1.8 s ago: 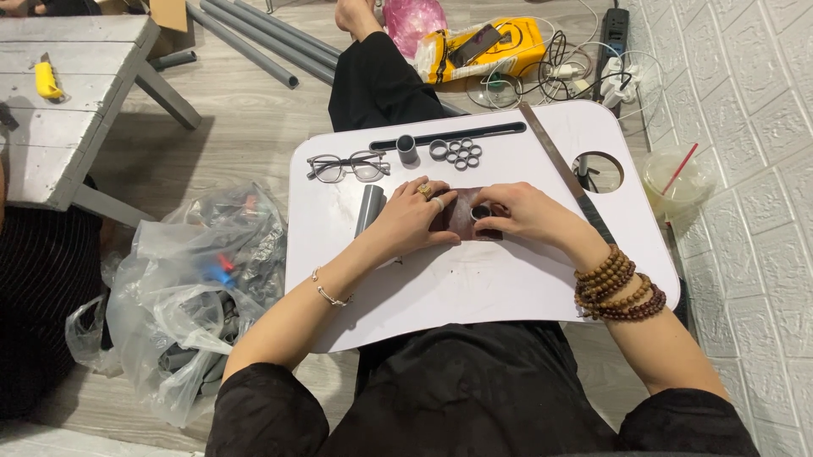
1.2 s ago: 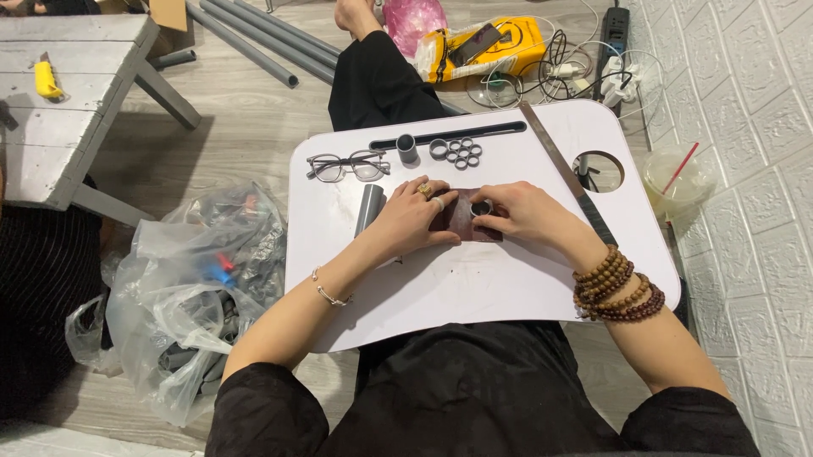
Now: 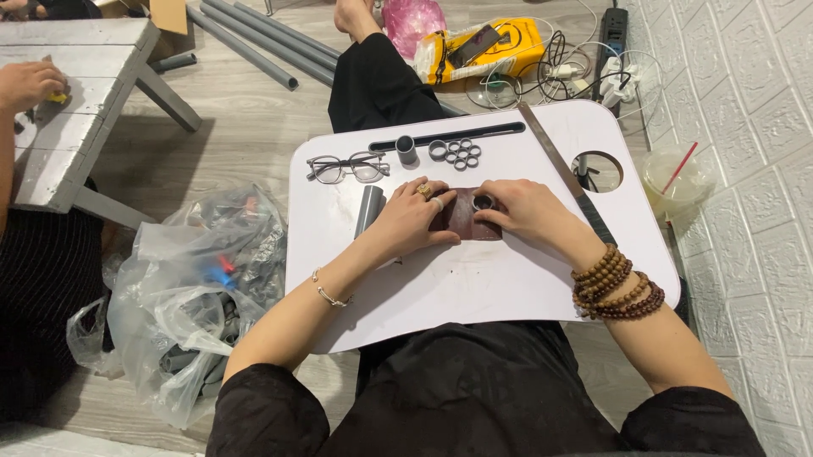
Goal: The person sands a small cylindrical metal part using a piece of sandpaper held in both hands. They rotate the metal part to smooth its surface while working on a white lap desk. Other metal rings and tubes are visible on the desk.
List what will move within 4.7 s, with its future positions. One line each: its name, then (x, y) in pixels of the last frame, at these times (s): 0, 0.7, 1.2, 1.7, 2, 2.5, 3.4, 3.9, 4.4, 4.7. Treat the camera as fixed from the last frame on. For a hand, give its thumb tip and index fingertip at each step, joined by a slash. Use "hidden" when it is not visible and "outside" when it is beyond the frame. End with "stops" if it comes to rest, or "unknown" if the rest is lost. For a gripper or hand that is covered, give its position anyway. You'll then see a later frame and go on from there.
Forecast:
short gray pipe ring: (483, 202) (485, 218) (484, 216) (486, 203) (487, 206) (485, 225) (489, 203) (482, 226) (483, 212) (484, 202)
right hand: (473, 216)/(479, 197) (470, 229)/(489, 210) (467, 229)/(487, 209) (478, 215)/(484, 199) (477, 218)/(489, 200) (468, 239)/(485, 217) (481, 216)/(487, 197) (471, 239)/(478, 223) (472, 227)/(478, 208) (472, 214)/(478, 199)

